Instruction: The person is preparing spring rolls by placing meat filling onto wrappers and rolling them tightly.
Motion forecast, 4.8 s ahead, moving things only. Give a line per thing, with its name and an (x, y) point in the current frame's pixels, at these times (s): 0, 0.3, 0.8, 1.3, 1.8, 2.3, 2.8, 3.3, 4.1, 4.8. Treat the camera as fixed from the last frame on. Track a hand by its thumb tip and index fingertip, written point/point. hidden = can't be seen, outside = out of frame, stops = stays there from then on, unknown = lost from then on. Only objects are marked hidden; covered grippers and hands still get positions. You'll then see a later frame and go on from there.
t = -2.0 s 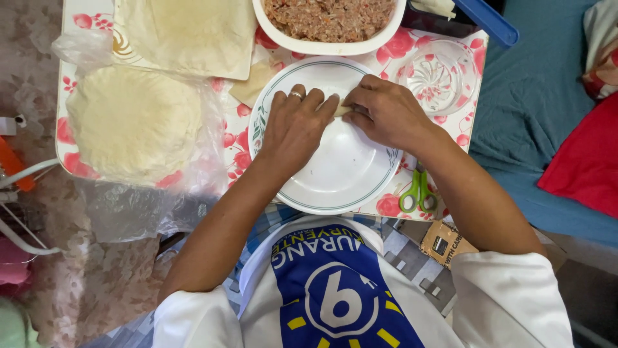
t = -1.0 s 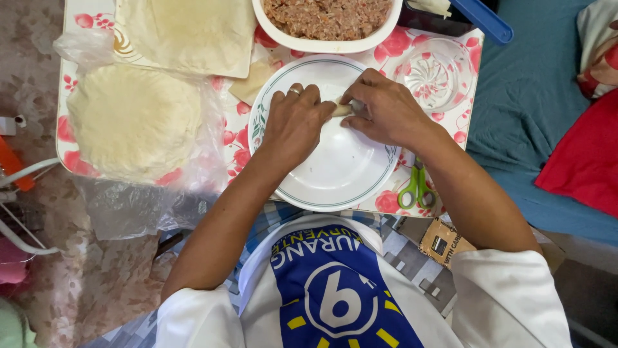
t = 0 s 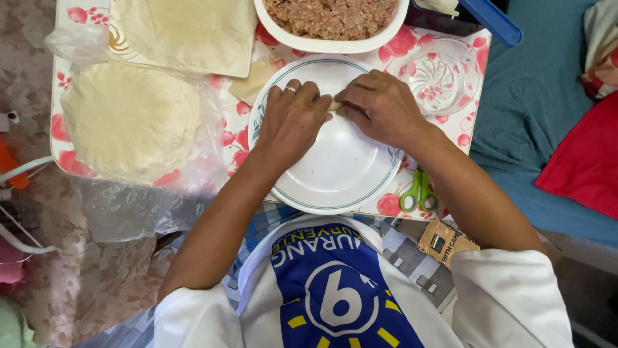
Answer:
pale spring roll: (331, 106) (330, 109) (332, 133) (329, 148) (330, 162) (329, 168) (331, 175) (328, 172) (324, 188) (322, 191)
left hand: (327, 108)/(328, 102) (327, 109)/(328, 107) (333, 142)/(342, 120) (331, 155)/(335, 136) (335, 169)/(338, 143) (329, 176)/(335, 151) (334, 181)/(343, 163) (327, 178)/(339, 164) (332, 202)/(332, 166) (315, 198)/(322, 186)
right hand: (339, 107)/(340, 101) (338, 111)/(334, 102) (337, 139)/(342, 106) (346, 151)/(351, 134) (344, 163)/(342, 159) (342, 170)/(337, 168) (341, 174)/(340, 168) (342, 176)/(341, 163) (338, 194)/(333, 167) (332, 199)/(330, 181)

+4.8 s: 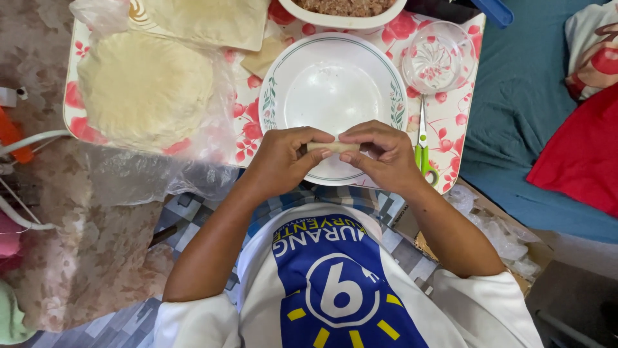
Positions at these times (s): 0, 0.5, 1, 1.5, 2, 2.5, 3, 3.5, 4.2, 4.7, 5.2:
pale spring roll: (332, 147) (334, 150) (335, 150) (333, 149) (330, 152) (331, 155) (336, 151) (337, 152) (323, 160) (334, 151) (333, 148)
left hand: (325, 153)/(332, 142) (330, 155)/(333, 137) (337, 157)/(340, 139) (341, 159)/(341, 138) (344, 157)/(344, 140) (343, 157)/(349, 146) (342, 156)/(347, 141) (343, 155)/(348, 143) (339, 162)/(340, 134) (334, 157)/(338, 143) (325, 156)/(325, 139)
right hand: (341, 156)/(339, 138) (343, 159)/(344, 138) (347, 157)/(349, 136) (342, 160)/(352, 127) (350, 160)/(356, 146) (350, 159)/(351, 152) (351, 156)/(352, 150) (349, 158)/(348, 151) (342, 167)/(337, 150) (354, 153)/(352, 140) (348, 165)/(352, 128)

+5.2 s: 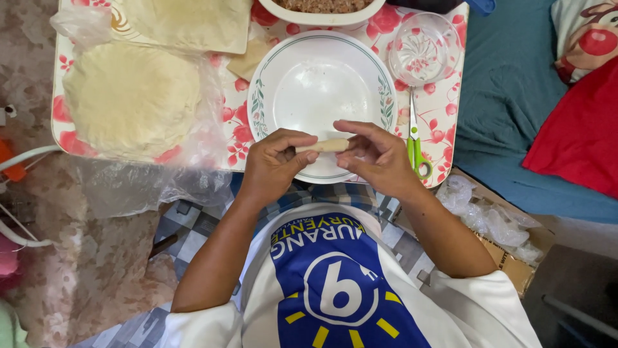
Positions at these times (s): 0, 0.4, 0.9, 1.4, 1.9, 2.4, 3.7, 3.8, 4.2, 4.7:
pale spring roll: (323, 146) (315, 149) (311, 151) (315, 154) (312, 157) (312, 161) (317, 156) (318, 157) (319, 166) (311, 171)
left hand: (316, 155)/(314, 138) (308, 155)/(307, 136) (308, 158)/(304, 141) (313, 169)/(308, 143) (310, 165)/(309, 147) (314, 167)/(314, 149) (313, 174)/(307, 143) (311, 173)/(306, 145) (313, 185)/(308, 156) (317, 190)/(310, 168)
right hand: (339, 162)/(341, 125) (333, 157)/(333, 140) (326, 169)/(332, 133) (332, 157)/(332, 140) (322, 168)/(323, 142) (323, 164)/(319, 148) (331, 160)/(330, 145) (333, 160)/(332, 145) (344, 165)/(338, 151) (324, 173)/(316, 166)

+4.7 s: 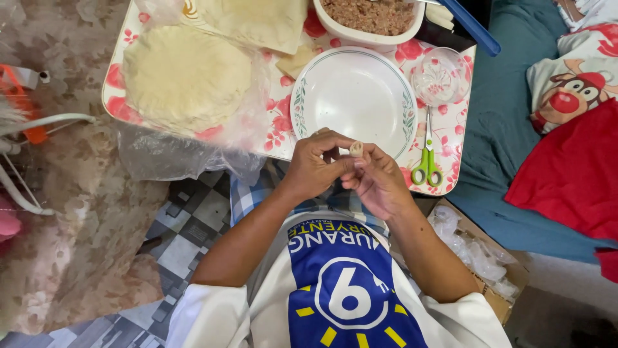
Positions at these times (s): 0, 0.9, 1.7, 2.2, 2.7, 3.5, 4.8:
pale spring roll: (355, 152) (374, 121) (374, 126) (384, 125) (380, 119) (374, 124) (397, 126)
left hand: (366, 163)/(362, 144) (378, 131)/(376, 122) (380, 132)/(380, 121) (389, 136)/(390, 120) (386, 130)/(382, 116) (378, 127)/(382, 116) (393, 135)/(384, 126)
right hand: (362, 158)/(354, 152) (379, 124)/(386, 118) (385, 121)/(386, 118) (390, 120)/(390, 118) (392, 121)/(400, 107) (385, 123)/(390, 116) (404, 129)/(415, 114)

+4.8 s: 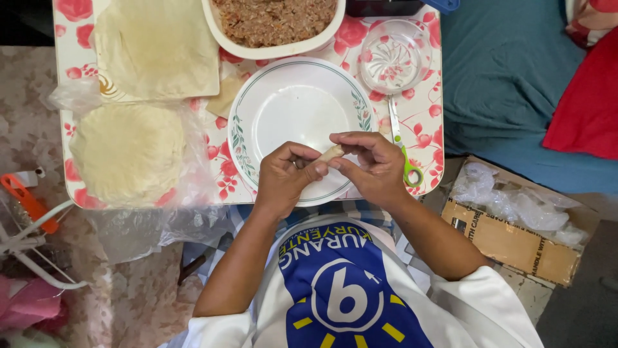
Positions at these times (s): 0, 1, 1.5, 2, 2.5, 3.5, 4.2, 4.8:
pale spring roll: (327, 157) (327, 159) (325, 161) (328, 158) (325, 154) (318, 177) (316, 167) (314, 169)
right hand: (332, 162)/(339, 141) (337, 164)/(344, 152) (338, 164)/(341, 158) (333, 163)/(337, 159) (334, 156)/(342, 149) (328, 164)/(329, 158) (327, 169)/(323, 164) (326, 167)/(325, 163)

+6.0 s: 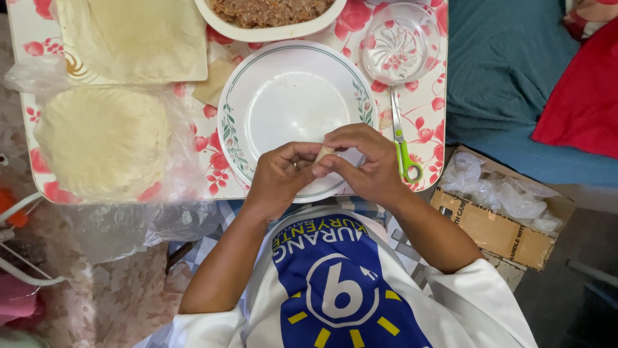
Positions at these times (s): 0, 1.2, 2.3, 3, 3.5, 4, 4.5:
pale spring roll: (323, 158) (305, 175) (285, 163) (296, 160) (299, 163) (292, 170) (293, 175)
left hand: (327, 169)/(326, 148) (318, 184)/(314, 159) (289, 167)/(294, 153) (301, 169)/(299, 147) (303, 167)/(298, 141) (302, 172)/(294, 142) (300, 181)/(295, 146)
right hand: (323, 158)/(326, 142) (319, 168)/(316, 158) (314, 161)/(316, 135) (393, 85)/(385, 70) (328, 156)/(320, 128) (307, 176)/(298, 163) (298, 171)/(298, 165)

